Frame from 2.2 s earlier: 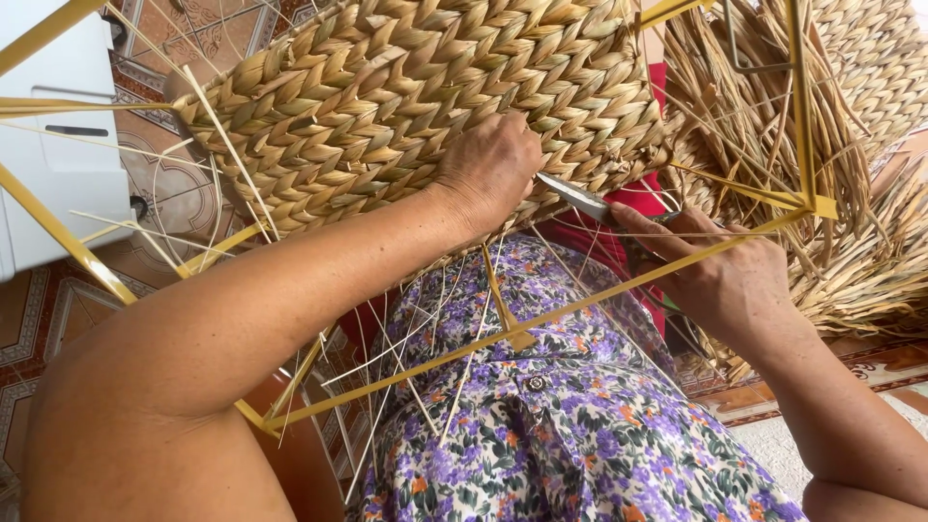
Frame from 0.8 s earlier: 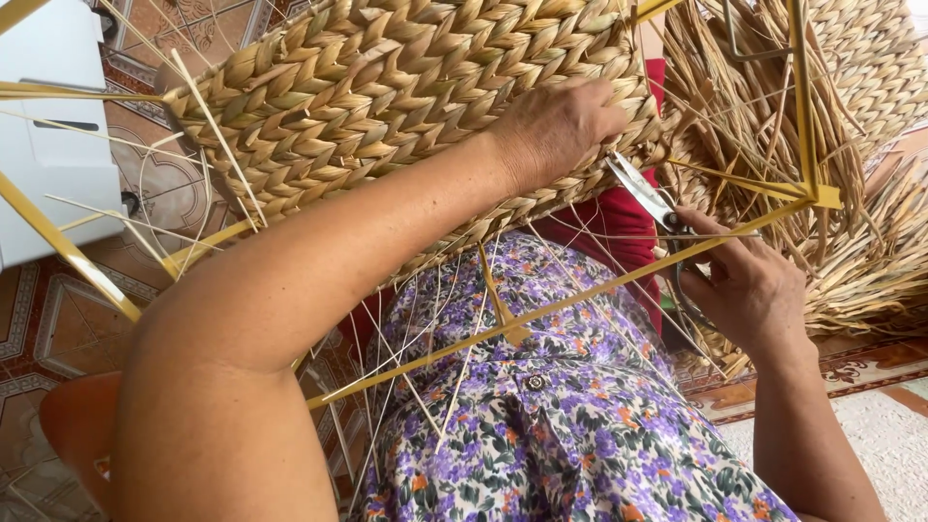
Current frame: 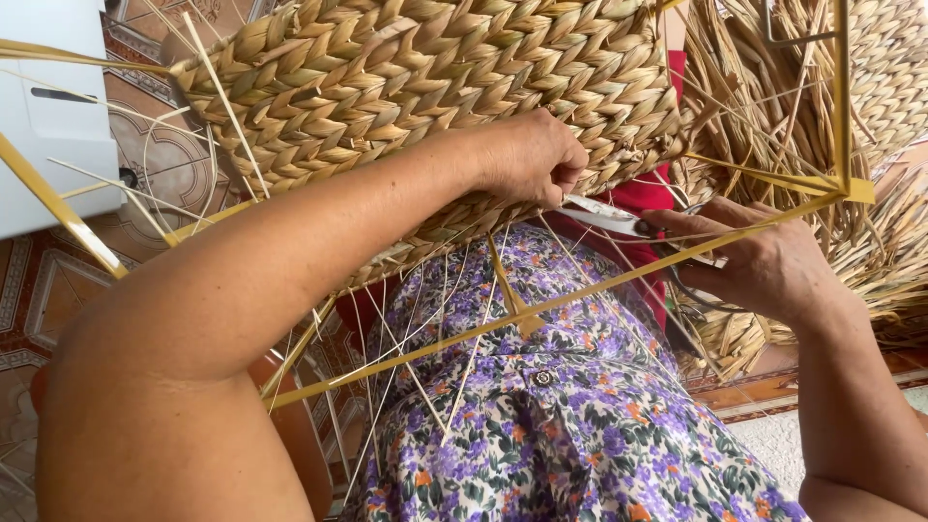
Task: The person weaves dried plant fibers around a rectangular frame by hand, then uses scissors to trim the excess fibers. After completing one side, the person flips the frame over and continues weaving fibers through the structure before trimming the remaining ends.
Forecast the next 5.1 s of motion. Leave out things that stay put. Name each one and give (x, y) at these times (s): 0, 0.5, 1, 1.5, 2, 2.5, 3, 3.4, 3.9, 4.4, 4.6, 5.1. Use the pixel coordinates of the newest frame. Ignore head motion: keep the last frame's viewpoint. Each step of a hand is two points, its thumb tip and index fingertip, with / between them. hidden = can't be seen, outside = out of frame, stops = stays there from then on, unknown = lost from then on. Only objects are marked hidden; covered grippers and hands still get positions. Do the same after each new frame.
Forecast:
yellow wire basket frame with woven fiber base: (432, 116) (432, 117) (449, 117) (450, 116) (445, 114) (446, 107) (454, 108) (456, 111) (456, 115) (458, 110) (461, 110) (456, 103)
dark-handled metal scissors: (641, 226) (621, 223) (588, 200) (556, 202) (545, 204) (573, 213) (569, 121) (503, 63) (522, 51) (489, 33) (488, 33) (490, 41)
left hand: (553, 198)/(553, 190) (560, 189)/(556, 184) (462, 157)/(464, 162) (447, 148)/(448, 152) (457, 155)/(453, 152) (463, 144)/(462, 142) (373, 31)/(357, 38) (392, 14)/(383, 22) (344, 16)/(344, 13) outside outside outside
right hand: (670, 273)/(653, 215) (660, 270)/(629, 217) (626, 247)/(601, 189) (594, 245)/(569, 192) (572, 246)/(554, 195) (603, 251)/(583, 200) (590, 170)/(580, 109) (538, 126)/(516, 47) (548, 112)/(534, 45) (525, 101)/(502, 19) (523, 100)/(502, 14) (522, 102)/(503, 28)

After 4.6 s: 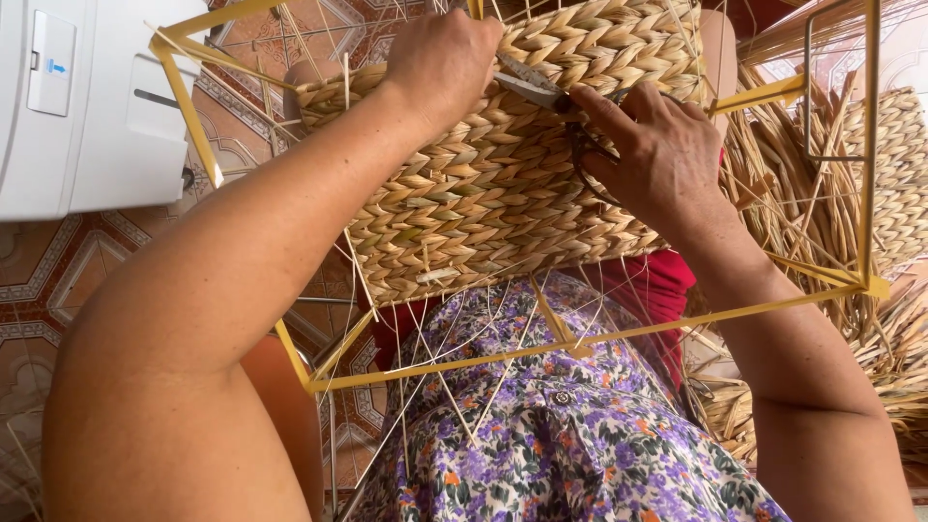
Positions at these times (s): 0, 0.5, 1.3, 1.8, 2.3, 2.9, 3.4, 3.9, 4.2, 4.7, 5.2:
dark-handled metal scissors: (563, 103) (560, 109) (514, 125) (493, 124) (494, 130) (498, 158) (455, 152) (465, 149) (435, 168) (425, 169) (434, 174)
left hand: (476, 47)/(471, 52) (494, 19)/(487, 46) (237, 163)/(239, 154) (394, 111)/(371, 87) (403, 72)/(388, 75) (395, 133)/(385, 125) (373, 119)/(368, 117) (326, 127)/(321, 132) (339, 149)/(329, 150) (339, 149)/(334, 156) (352, 157)/(336, 162)
right hand: (581, 161)/(579, 91) (578, 162)/(574, 101) (539, 178)/(523, 117) (530, 175)/(505, 110) (525, 171)/(501, 115) (528, 203)/(503, 146) (489, 194)/(457, 142) (499, 192)/(469, 142) (474, 206)/(438, 158) (456, 202)/(427, 161) (467, 213)/(438, 162)

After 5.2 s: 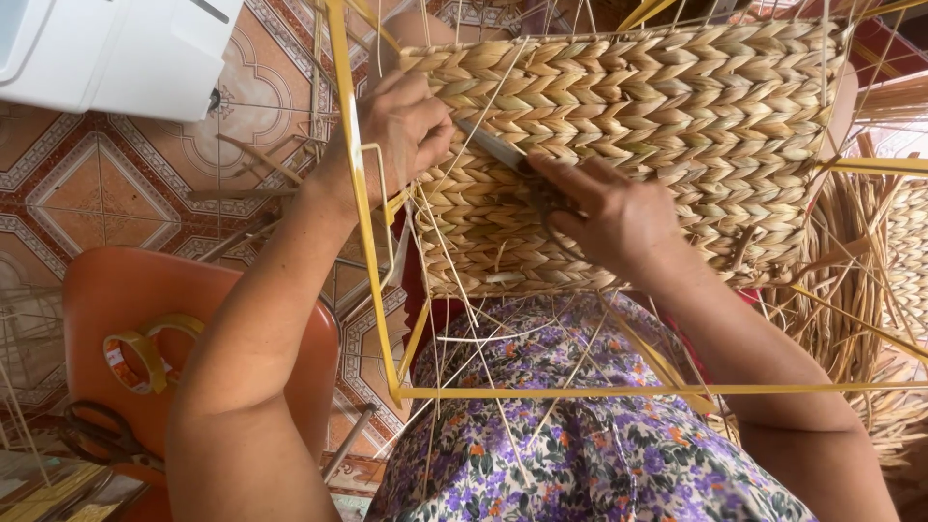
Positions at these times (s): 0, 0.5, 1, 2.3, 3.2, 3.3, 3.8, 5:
dark-handled metal scissors: (526, 165) (600, 202) (572, 204) (625, 221) (596, 207) (616, 206) (602, 228) (701, 226)
left hand: (446, 127)/(431, 128) (486, 163)/(475, 151) (481, 166)/(466, 156) (524, 181)/(526, 169) (517, 150)/(508, 148) (515, 163)/(507, 155) (513, 190)/(502, 178) (305, 200)/(315, 198)
right hand: (548, 212)/(535, 154) (621, 238)/(611, 191) (593, 249)/(579, 197) (639, 261)/(634, 210) (617, 254)/(609, 200) (631, 253)/(626, 202) (628, 276)/(611, 217) (701, 279)/(717, 223)

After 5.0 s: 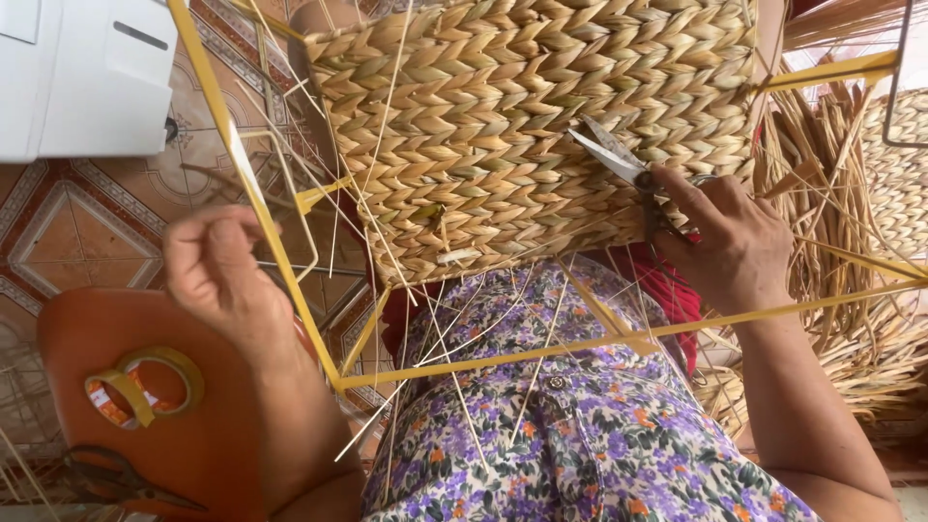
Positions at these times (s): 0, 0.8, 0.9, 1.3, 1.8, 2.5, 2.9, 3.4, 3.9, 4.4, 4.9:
yellow wire basket frame with woven fiber base: (548, 130) (543, 137) (544, 136) (541, 138) (536, 119) (536, 119) (541, 107) (548, 88) (557, 98) stops
dark-handled metal scissors: (645, 180) (646, 181) (646, 181) (641, 177) (697, 136) (541, 233) (580, 224) (615, 152) (545, 178) (511, 177) (573, 171)
left hand: (224, 226)/(237, 221) (583, 101)/(588, 100) (580, 104)/(581, 102) (574, 114)/(574, 92) (427, 46)/(415, 57) (408, 262)/(420, 244) (358, 225)/(334, 224) (385, 178)/(369, 179) (409, 189)/(416, 170) (432, 157)/(415, 161) (448, 197)/(421, 171)
right hand: (656, 233)/(658, 174) (659, 239)/(662, 172) (658, 239)/(662, 173) (646, 234)/(653, 166) (682, 187)/(708, 131) (578, 262)/(543, 224) (614, 254)/(588, 214) (641, 186)/(625, 145) (577, 216)/(548, 162) (548, 219)/(513, 164) (595, 217)/(582, 164)

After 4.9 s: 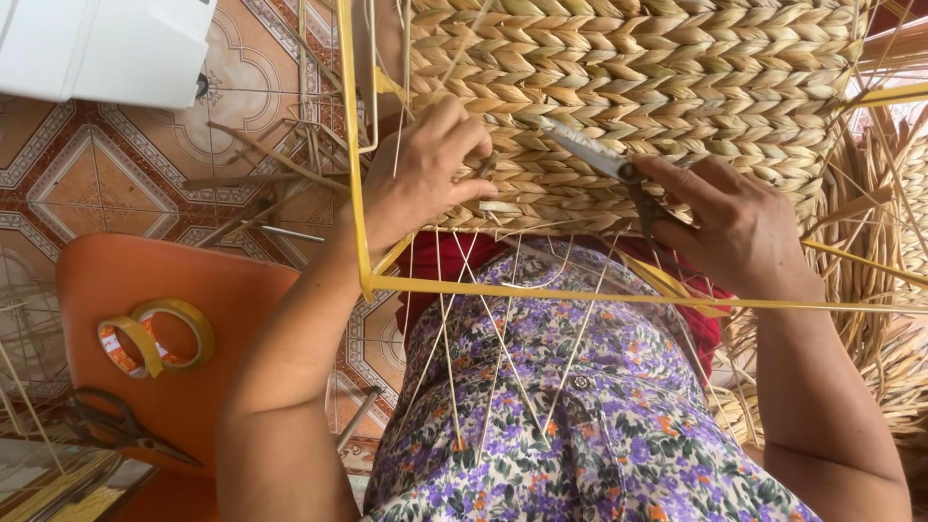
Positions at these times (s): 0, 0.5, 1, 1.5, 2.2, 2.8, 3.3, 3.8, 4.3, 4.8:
dark-handled metal scissors: (628, 171) (606, 199) (589, 194) (590, 194) (597, 218) (585, 212) (600, 215) (573, 212) (635, 190) (631, 204)
left hand: (499, 182)/(478, 152) (495, 172)/(495, 154) (505, 152)/(491, 141) (518, 150)/(500, 154) (504, 202)/(487, 188) (509, 208)/(491, 191) (488, 203)/(478, 171) (501, 210)/(493, 195) (498, 251)/(492, 219) (484, 215)/(475, 214)
right hand: (643, 221)/(639, 165) (632, 245)/(620, 189) (613, 244)/(599, 182) (618, 245)/(603, 183) (629, 247)/(600, 202) (623, 238)/(590, 199) (636, 246)/(607, 200) (617, 239)/(576, 200) (674, 223)/(645, 180) (676, 231)/(648, 210)

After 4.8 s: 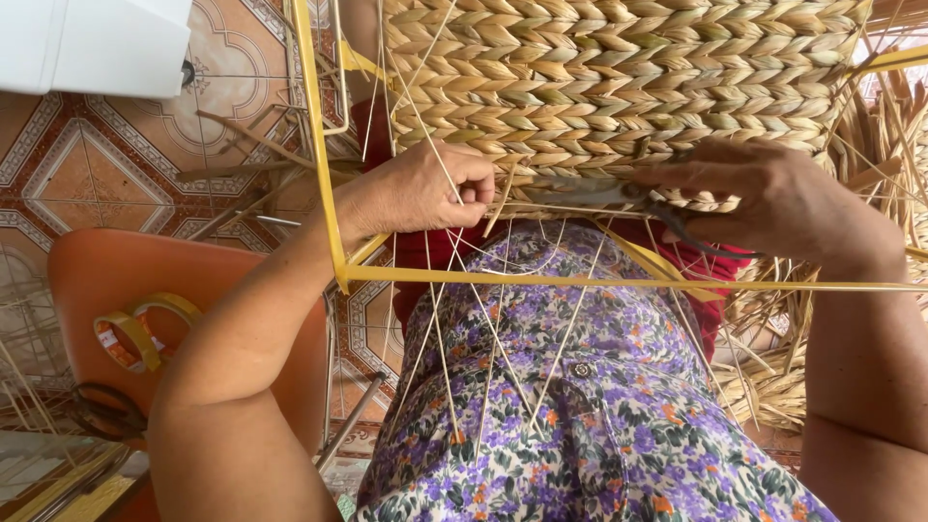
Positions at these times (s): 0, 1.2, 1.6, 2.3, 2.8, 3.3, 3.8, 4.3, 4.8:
yellow wire basket frame with woven fiber base: (612, 87) (617, 90) (615, 91) (619, 91) (623, 101) (624, 111) (623, 116) (619, 122) (646, 105)
dark-handled metal scissors: (631, 193) (592, 200) (573, 193) (563, 188) (692, 196) (681, 228) (673, 233) (704, 234) (783, 244)
left hand: (480, 207)/(470, 206) (479, 173)/(468, 174) (472, 186)/(469, 179) (486, 154)/(470, 158) (548, 195)/(544, 174) (581, 191)/(567, 185) (596, 183)/(583, 182) (535, 205)/(534, 200) (305, 116)/(348, 42)
right hand: (677, 221)/(648, 199) (630, 235)/(599, 186) (617, 227)/(578, 175) (609, 217)/(568, 177) (716, 248)/(711, 192) (718, 272)/(695, 220) (702, 285)/(687, 227) (718, 276)/(716, 225) (769, 280)/(806, 246)

